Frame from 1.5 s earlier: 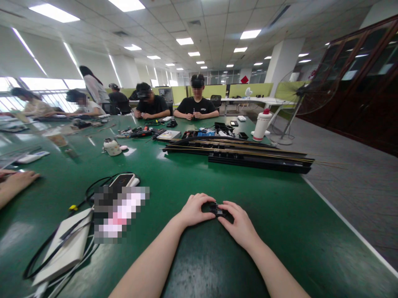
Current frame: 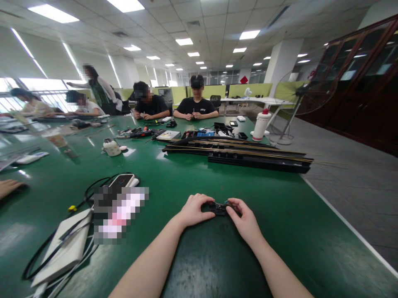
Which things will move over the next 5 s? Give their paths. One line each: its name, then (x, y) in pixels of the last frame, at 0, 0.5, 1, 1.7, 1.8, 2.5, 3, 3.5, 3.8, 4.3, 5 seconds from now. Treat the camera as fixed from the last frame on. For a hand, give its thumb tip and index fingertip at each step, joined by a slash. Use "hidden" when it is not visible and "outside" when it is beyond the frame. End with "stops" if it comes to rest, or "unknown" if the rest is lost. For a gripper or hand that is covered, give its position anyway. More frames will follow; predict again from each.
small gray mouse scroll wheel: (226, 204) (232, 200) (236, 199) (238, 198) (238, 198) (237, 198) (229, 201) (220, 207) (218, 211) (218, 211) (219, 207)
right hand: (227, 206)/(227, 201) (231, 203)/(233, 199) (236, 200)/(238, 198) (237, 200)/(240, 196) (237, 200)/(240, 196) (235, 201)/(239, 196) (229, 204)/(230, 199) (223, 212)/(221, 205) (221, 215)/(217, 209) (221, 216)/(216, 207) (225, 214)/(221, 202)

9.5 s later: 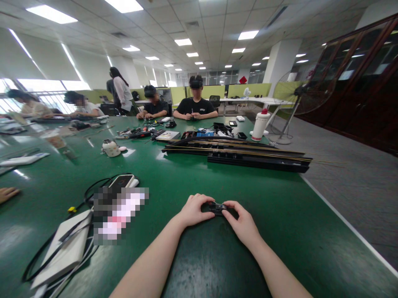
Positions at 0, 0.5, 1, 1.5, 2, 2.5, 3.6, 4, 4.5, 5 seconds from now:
small gray mouse scroll wheel: (222, 207) (228, 201) (234, 197) (237, 197) (239, 197) (239, 197) (219, 210) (218, 211) (218, 209) (218, 208)
right hand: (225, 211)/(223, 205) (229, 205)/(229, 198) (233, 201)/(235, 196) (237, 199)/(238, 194) (241, 198)/(240, 194) (240, 198)/(239, 194) (220, 214)/(216, 208) (221, 215)/(216, 207) (222, 216)/(218, 207) (224, 213)/(220, 204)

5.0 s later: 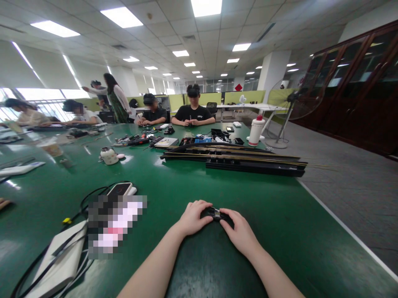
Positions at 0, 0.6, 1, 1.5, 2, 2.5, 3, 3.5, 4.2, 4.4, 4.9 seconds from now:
small gray mouse scroll wheel: (217, 214) (217, 214) (217, 214) (217, 214) (217, 214) (217, 214) (217, 214) (217, 216) (220, 214) (223, 211) (229, 206)
right hand: (223, 220)/(218, 211) (223, 219)/(219, 212) (223, 220)/(218, 212) (223, 220)/(218, 213) (223, 220)/(218, 214) (223, 220)/(218, 214) (222, 220)/(218, 214) (221, 223)/(217, 213) (223, 218)/(222, 211) (225, 215)/(224, 209) (228, 210)/(230, 205)

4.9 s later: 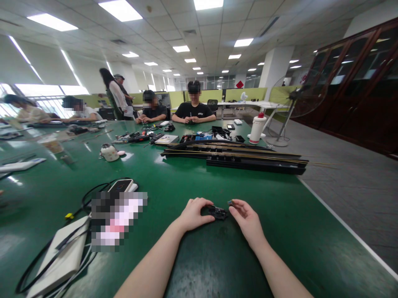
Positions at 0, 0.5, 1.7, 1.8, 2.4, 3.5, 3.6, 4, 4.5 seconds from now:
small gray mouse scroll wheel: (230, 203) (234, 201) (236, 201) (236, 201) (225, 206) (218, 214) stops
right hand: (229, 207)/(231, 202) (234, 204)/(236, 201) (236, 203)/(238, 200) (236, 203)/(238, 200) (226, 210)/(226, 204) (221, 219)/(216, 213) (221, 218)/(216, 213) (221, 219)/(216, 213) (222, 220)/(219, 207)

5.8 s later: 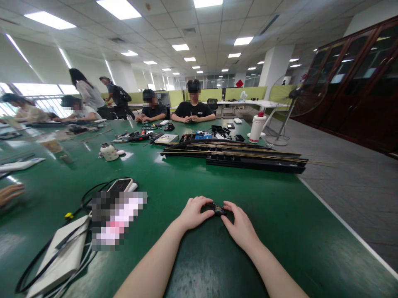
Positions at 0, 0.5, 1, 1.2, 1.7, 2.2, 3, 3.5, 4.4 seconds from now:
right hand: (225, 216)/(223, 203) (225, 216)/(223, 203) (225, 216)/(223, 204) (225, 216)/(222, 204) (225, 216)/(222, 204) (222, 216)/(220, 206) (220, 217)/(218, 213) stops

